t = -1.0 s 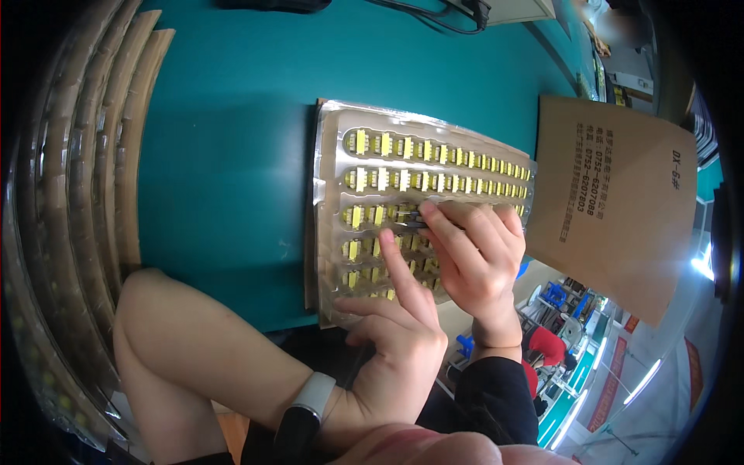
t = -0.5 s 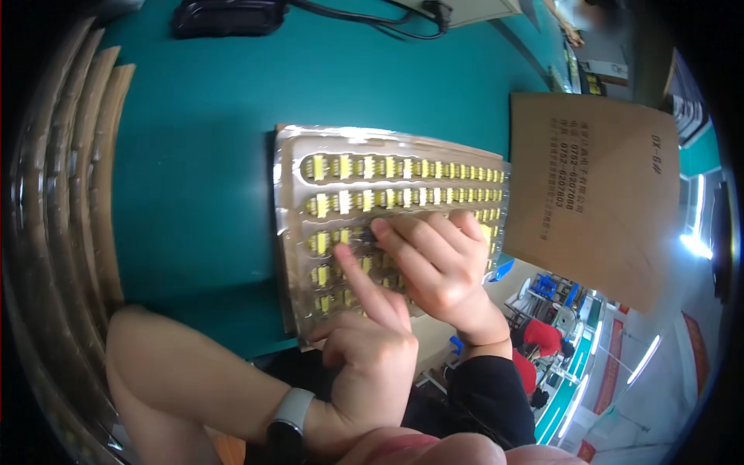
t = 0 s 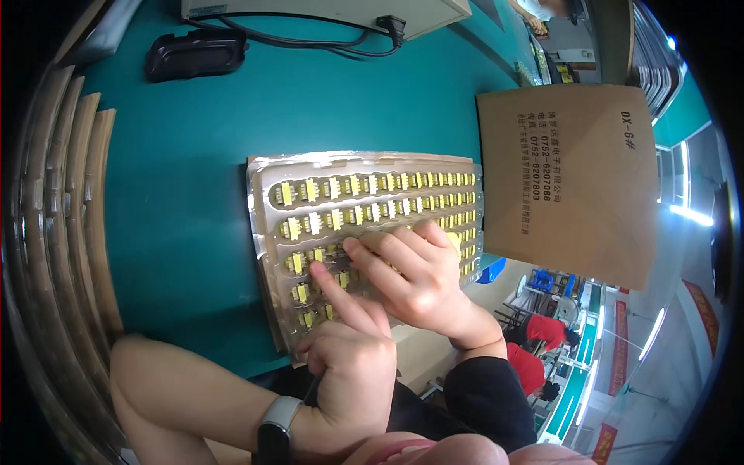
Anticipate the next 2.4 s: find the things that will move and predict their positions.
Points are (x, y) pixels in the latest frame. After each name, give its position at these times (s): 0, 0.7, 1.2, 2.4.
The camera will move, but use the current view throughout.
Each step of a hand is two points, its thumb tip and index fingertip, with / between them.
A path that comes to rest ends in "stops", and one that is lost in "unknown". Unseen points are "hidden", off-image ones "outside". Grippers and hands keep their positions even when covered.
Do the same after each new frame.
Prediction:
small dark metal tweezers: (343, 252) (345, 254) (344, 254) (338, 217)
left hand: (343, 322)/(329, 301) (342, 321)/(327, 304) (339, 324)/(325, 318) (348, 305)/(332, 286)
right hand: (363, 284)/(358, 241) (370, 269)/(358, 241) (373, 274)/(357, 241) (364, 226)/(349, 206)

